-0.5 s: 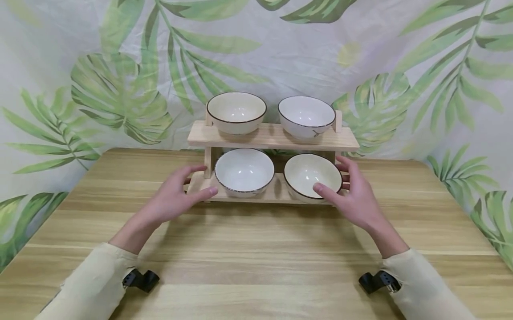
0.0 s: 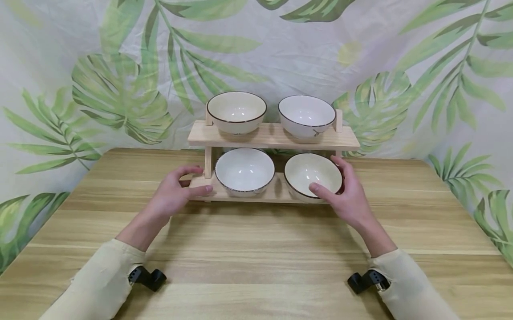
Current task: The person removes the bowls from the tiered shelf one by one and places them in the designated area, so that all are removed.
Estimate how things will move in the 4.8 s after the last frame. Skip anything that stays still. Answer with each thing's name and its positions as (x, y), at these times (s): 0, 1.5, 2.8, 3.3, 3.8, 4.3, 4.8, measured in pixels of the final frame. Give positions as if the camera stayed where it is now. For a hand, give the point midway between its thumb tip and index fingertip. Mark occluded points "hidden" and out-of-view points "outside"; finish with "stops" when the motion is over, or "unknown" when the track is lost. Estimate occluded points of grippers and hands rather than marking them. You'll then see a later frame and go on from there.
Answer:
cream bowl with brown rim: (313, 178) (313, 178) (315, 182) (314, 186) (310, 194) (296, 209) (283, 220)
right hand: (312, 170) (310, 176) (311, 178) (309, 183) (304, 191) (293, 205) (280, 215)

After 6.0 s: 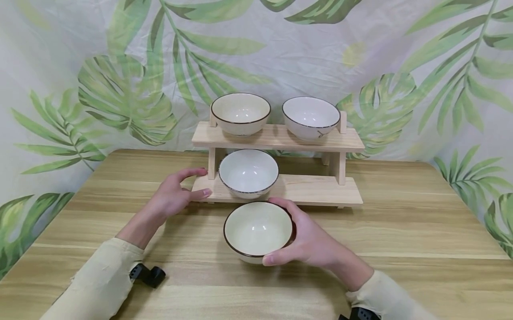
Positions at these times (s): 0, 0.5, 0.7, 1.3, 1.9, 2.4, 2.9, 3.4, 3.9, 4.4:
cream bowl with brown rim: (258, 232) (253, 233) (251, 234) (248, 236) stops
right hand: (256, 224) (251, 226) (250, 227) (249, 230) (247, 231) (254, 220) (266, 201) (265, 179) (255, 170) (249, 170)

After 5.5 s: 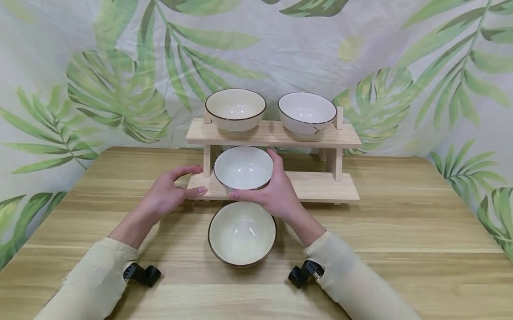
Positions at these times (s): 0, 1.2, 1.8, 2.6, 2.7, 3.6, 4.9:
white bowl with speckled rim: (244, 170) (248, 171) (259, 174) (271, 180) (273, 181) (292, 190) (307, 210)
right hand: (241, 167) (244, 169) (257, 172) (268, 178) (270, 179) (290, 189) (303, 208)

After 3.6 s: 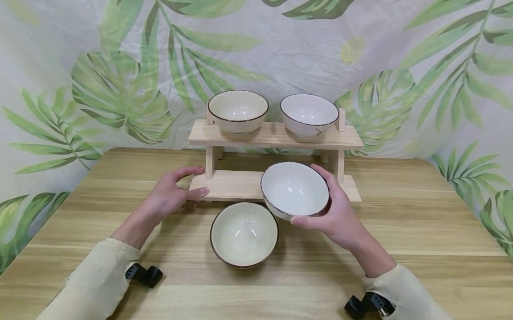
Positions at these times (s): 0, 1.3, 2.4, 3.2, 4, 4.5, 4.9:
white bowl with speckled rim: (294, 191) (309, 211) (311, 224) (311, 229) stops
right hand: (292, 190) (305, 209) (308, 220) (309, 224) (310, 227) (310, 225) (311, 220)

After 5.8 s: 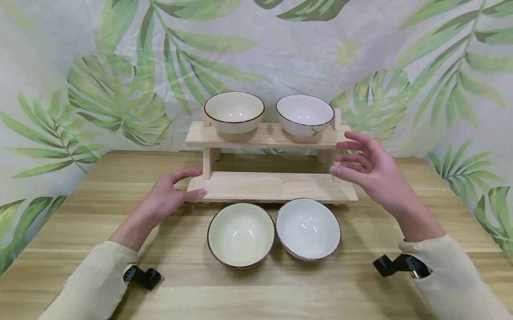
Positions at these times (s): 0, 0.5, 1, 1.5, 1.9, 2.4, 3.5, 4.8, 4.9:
white bowl with twig pattern: (305, 116) (305, 116) (305, 116) (305, 115) (305, 115) (305, 116) (321, 127) (350, 154) (354, 158)
right hand: (328, 151) (318, 127) (309, 115) (300, 114) (302, 112) (298, 113) (315, 124) (346, 152) (348, 157)

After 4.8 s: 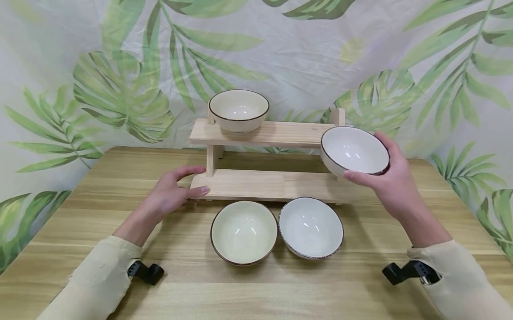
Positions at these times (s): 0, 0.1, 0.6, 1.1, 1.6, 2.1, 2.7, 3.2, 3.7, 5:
white bowl with twig pattern: (354, 153) (358, 158) (364, 181) (376, 203) (377, 220) (376, 227) stops
right hand: (350, 151) (352, 157) (358, 180) (372, 201) (374, 217) (372, 224) (372, 229) (370, 227) (370, 211) (290, 143)

